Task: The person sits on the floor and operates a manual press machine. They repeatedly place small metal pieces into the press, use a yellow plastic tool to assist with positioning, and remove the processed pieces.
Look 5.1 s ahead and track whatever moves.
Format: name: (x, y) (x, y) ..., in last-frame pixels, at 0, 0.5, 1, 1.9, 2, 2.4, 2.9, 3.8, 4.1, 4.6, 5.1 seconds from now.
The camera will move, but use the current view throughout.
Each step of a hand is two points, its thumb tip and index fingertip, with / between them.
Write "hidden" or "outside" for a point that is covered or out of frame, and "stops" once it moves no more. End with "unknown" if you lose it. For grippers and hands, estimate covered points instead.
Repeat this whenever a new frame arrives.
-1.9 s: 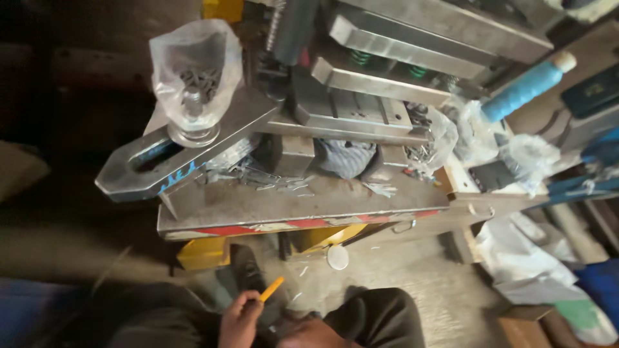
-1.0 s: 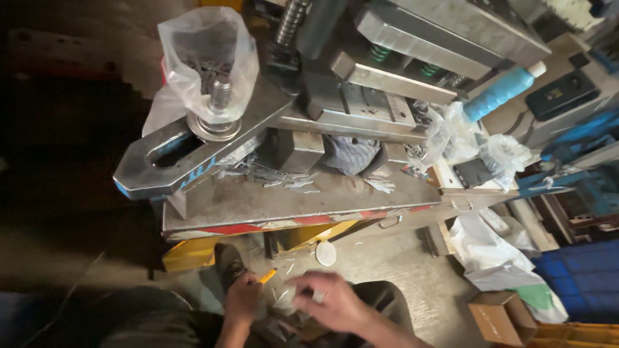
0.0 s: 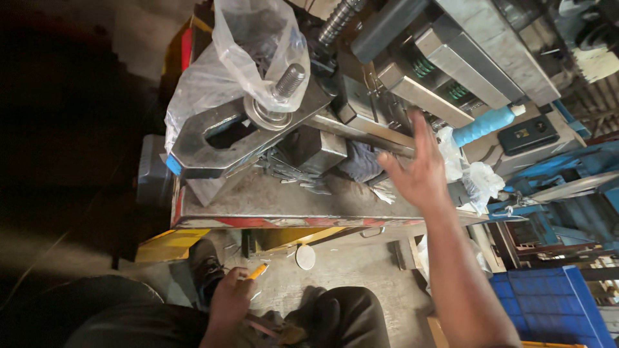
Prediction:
yellow plastic tool: (257, 272) (257, 272) (254, 275) (343, 174) (377, 135) (373, 105) (380, 102) (351, 150) (273, 269) (245, 279) (250, 276)
left hand: (252, 280)/(249, 273) (250, 281)/(249, 276) (251, 282)/(250, 279) (305, 209)/(309, 202) (350, 154)/(351, 152) (363, 108)/(365, 110) (371, 103)/(374, 102) (323, 175)/(327, 171) (249, 296)/(252, 287) (228, 297)/(231, 290) (233, 294)/(236, 289)
right hand: (382, 156)/(419, 113) (384, 118)/(399, 81) (379, 109)/(396, 81) (354, 138)/(385, 98) (353, 137)/(387, 95) (354, 135)/(382, 94) (359, 123)/(389, 95) (378, 142)/(390, 113) (399, 140)/(402, 135) (422, 144)/(420, 139) (376, 130)/(400, 97)

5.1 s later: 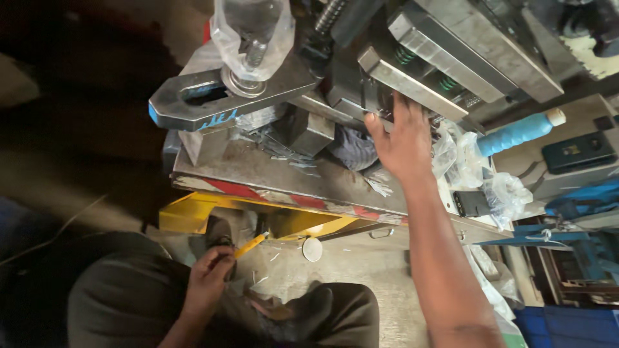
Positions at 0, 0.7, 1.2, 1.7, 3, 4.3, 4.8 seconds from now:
yellow plastic tool: (249, 246) (250, 247) (251, 248) (248, 247) (265, 219) (333, 97) (335, 92)
left hand: (231, 260)/(234, 255) (234, 260)/(238, 257) (233, 262)/(238, 259) (230, 260)/(234, 256) (233, 242)/(238, 235) (309, 109)/(311, 104) (314, 91)/(317, 88)
right hand: (370, 118)/(398, 88) (374, 110)/(397, 85) (366, 122)/(402, 87) (376, 116)/(402, 93) (336, 121)/(360, 69) (333, 120)/(355, 75) (330, 118)/(360, 72)

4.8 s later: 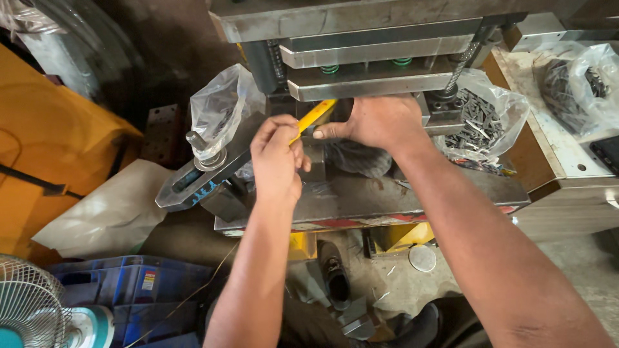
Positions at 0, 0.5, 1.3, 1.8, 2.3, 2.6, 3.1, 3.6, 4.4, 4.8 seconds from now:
yellow plastic tool: (312, 116) (318, 120) (330, 281) (328, 281) (329, 286) (328, 285) (326, 287) (329, 288) stops
small flat metal strip: hidden hidden hidden hidden hidden hidden (313, 111) (328, 108) hidden hidden
left hand: (291, 127)/(293, 122) (309, 143)/(310, 140) (314, 296)/(317, 294) (315, 292)/(318, 290) (316, 295)/(320, 297) (313, 296)/(318, 293) (312, 295)/(317, 294) (315, 298)/(319, 297) (316, 302)/(319, 299) (317, 302)/(321, 301)
right hand: (316, 142)/(339, 81) (323, 141)/(339, 91) (327, 129)/(320, 113) (209, 73)/(198, 56) (330, 146)/(333, 113) (316, 136)/(323, 90) (328, 122)/(328, 118) (323, 152)/(325, 92) (330, 137)/(329, 74) (338, 137)/(349, 73)

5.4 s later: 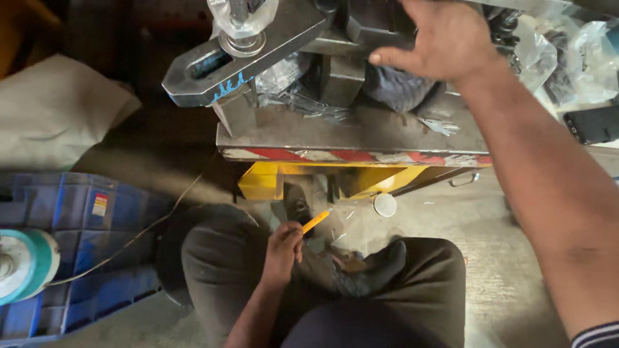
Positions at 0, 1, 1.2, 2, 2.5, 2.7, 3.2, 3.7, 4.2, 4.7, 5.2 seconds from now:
small flat metal strip: hidden (356, 132) (368, 123) (361, 126) (369, 116) (382, 120) hidden hidden hidden hidden hidden
right hand: (376, 64)/outside (365, 139)/(371, 136) (377, 132)/(380, 118) (366, 137)/(360, 124) (371, 131)/(367, 107) (377, 126)/(381, 109) (371, 133)/(372, 125) (398, 110)/(401, 102) (389, 28)/outside (386, 31)/outside (394, 30)/outside

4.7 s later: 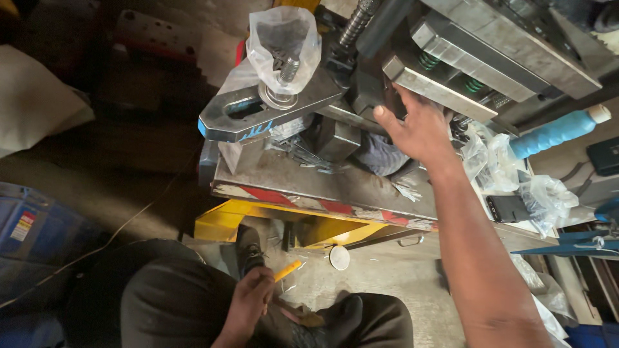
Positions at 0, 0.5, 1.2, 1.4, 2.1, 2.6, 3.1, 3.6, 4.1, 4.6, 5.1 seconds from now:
yellow plastic tool: (285, 272) (286, 271) (286, 272) (285, 272) (278, 283) (277, 284) (283, 285) (279, 279) (333, 144) (353, 94) (340, 105)
left hand: (269, 282)/(274, 280) (269, 281)/(275, 280) (269, 281)/(273, 283) (269, 279)/(273, 280) (265, 287)/(270, 286) (266, 287)/(270, 283) (274, 287)/(275, 284) (265, 285)/(268, 282) (305, 156)/(305, 152) (336, 94)/(339, 89) (319, 115)/(319, 109)
right hand: (378, 112)/(396, 82) (384, 112)/(395, 82) (373, 130)/(405, 78) (372, 133)/(402, 75) (297, 320)/(298, 290) outside/(285, 320) (289, 330)/(290, 306) (290, 336)/(288, 316) (303, 295)/(300, 291) (304, 300)/(304, 285) (304, 301)/(302, 284)

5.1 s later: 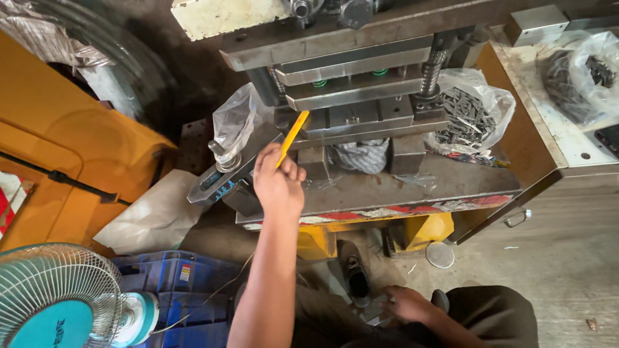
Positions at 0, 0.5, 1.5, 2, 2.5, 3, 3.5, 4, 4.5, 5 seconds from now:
yellow plastic tool: (292, 134) (310, 121) (317, 123) (307, 130) (308, 275) (294, 281) (290, 280) stops
left hand: (276, 151)/(277, 146) (295, 131)/(297, 126) (299, 137)/(296, 134) (293, 147)/(290, 144) (289, 292)/(290, 289) (282, 300)/(283, 295) (278, 298)/(279, 293) (275, 300)/(274, 290) (277, 303)/(277, 297) (278, 304)/(278, 299)
right hand: (374, 304)/(374, 287) (376, 303)/(375, 285) (377, 302)/(375, 286) (379, 303)/(380, 288) (351, 191)/(349, 164) (300, 133)/(297, 126) (239, 116)/(236, 102) (321, 140)/(324, 101) (315, 139)/(317, 115) (328, 122)/(325, 118)

